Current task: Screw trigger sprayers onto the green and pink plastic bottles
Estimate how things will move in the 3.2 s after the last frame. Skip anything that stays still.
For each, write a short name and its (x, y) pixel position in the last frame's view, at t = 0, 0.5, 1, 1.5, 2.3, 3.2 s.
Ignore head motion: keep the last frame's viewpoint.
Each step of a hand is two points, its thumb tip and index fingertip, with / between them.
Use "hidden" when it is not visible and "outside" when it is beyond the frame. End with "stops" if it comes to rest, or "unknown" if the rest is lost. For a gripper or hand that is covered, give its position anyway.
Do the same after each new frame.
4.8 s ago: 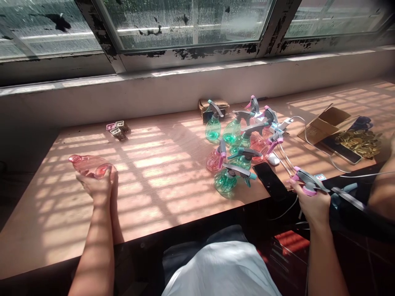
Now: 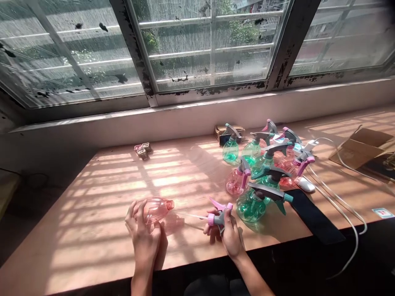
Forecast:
pink plastic bottle: (154, 210) (161, 212) (172, 216) (182, 218) (183, 219) (195, 213)
pink and grey trigger sprayer: (220, 216) (224, 214) (224, 219) (216, 220) (221, 224) (230, 215)
left hand: (155, 220)/(148, 200) (155, 227)/(153, 202) (167, 232)/(165, 206) (169, 218)/(157, 211) (177, 220)/(166, 210) (192, 221)/(174, 205)
right hand: (227, 208)/(207, 212) (235, 204)/(215, 212) (227, 210)/(214, 216) (213, 215)/(204, 218) (205, 225)/(207, 218) (213, 217)/(214, 216)

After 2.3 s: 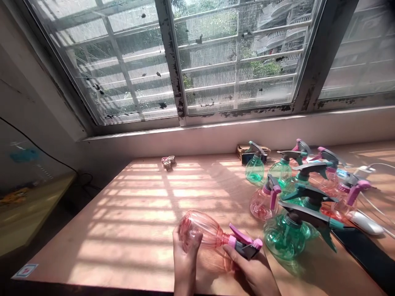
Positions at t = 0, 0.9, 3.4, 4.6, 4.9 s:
pink plastic bottle: (202, 229) (215, 227) (210, 223) (217, 223) (215, 226)
pink and grey trigger sprayer: (245, 246) (257, 238) hidden (260, 235) (259, 237)
left hand: (196, 228)/(185, 217) (212, 235)/(193, 215) (206, 226)/(195, 214) (213, 232)/(199, 213) (214, 234)/(199, 216)
right hand: (226, 241)/(228, 235) (236, 234)/(237, 236) unknown

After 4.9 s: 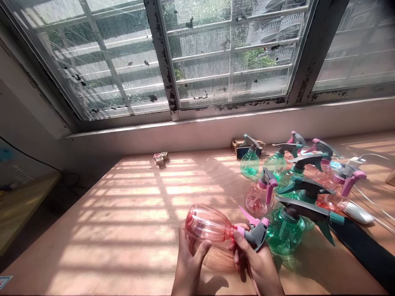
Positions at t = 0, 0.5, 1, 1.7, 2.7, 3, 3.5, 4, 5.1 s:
left hand: (207, 234)/(193, 215) (210, 237)/(192, 217) (211, 236)/(193, 217) (205, 232)/(185, 213) (211, 235)/(191, 210) (204, 230)/(191, 213) (215, 240)/(192, 212) (207, 232)/(188, 212) (206, 230)/(189, 211)
right hand: (235, 230)/(234, 232) (233, 231)/(234, 230) (233, 227)/(236, 228) (232, 229)/(233, 232) (233, 230)/(233, 235) (232, 231)/(234, 240) (239, 228)/(240, 234) (233, 231)/(233, 233) (228, 236)/(231, 231)

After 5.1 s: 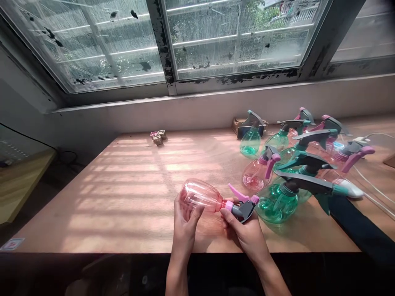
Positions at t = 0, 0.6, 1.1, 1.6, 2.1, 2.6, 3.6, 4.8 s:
pink plastic bottle: (202, 196) (202, 195) (204, 193) (197, 202) (196, 214) (199, 209) (204, 226) (205, 240)
pink and grey trigger sprayer: (243, 210) (243, 210) (247, 206) (242, 215) (245, 222) (248, 217) (262, 236) (244, 209)
left hand: (202, 202)/(186, 186) (203, 204)/(185, 186) (208, 208)/(188, 185) (199, 209)/(183, 189) (181, 225)/(178, 199) (182, 227)/(159, 196) (172, 263)/(174, 209) (174, 285)/(189, 262)
right hand: (223, 207)/(225, 203) (223, 207)/(225, 202) (227, 206)/(228, 203) (221, 217)/(223, 209) (248, 218)/(228, 219) (244, 218)/(234, 225) (249, 244)/(249, 252) (247, 214)/(258, 249)

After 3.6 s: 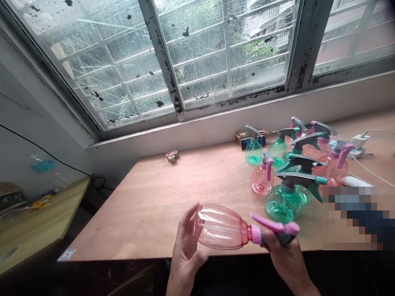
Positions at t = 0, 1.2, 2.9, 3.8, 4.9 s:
pink plastic bottle: (222, 228) (223, 241) (239, 178) stops
pink and grey trigger sprayer: (276, 234) (257, 213) (234, 156) stops
left hand: (198, 241)/(195, 208) (201, 258)/(210, 244) (214, 190)/(212, 181) (188, 194)/(184, 185) unknown
right hand: (258, 232)/(262, 245) (253, 208)/(270, 241) (203, 196)/(202, 186) (207, 196)/(206, 186) (204, 194)/(203, 184)

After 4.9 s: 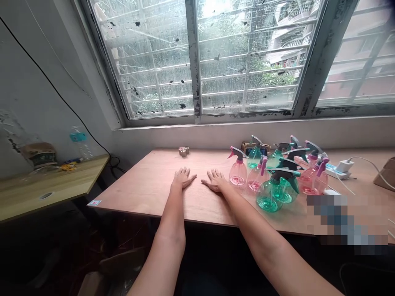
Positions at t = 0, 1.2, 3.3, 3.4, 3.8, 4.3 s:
pink plastic bottle: (238, 173) (238, 173) (204, 201) (204, 205) (203, 213) (208, 201)
pink and grey trigger sprayer: (237, 154) (237, 154) (224, 177) (223, 178) (222, 184) (225, 171)
right hand: (206, 184)/(206, 176) (207, 183)/(207, 179) (240, 164)/(226, 172) (234, 167)/(221, 176) (226, 181)/(218, 179) (220, 172)/(225, 165)

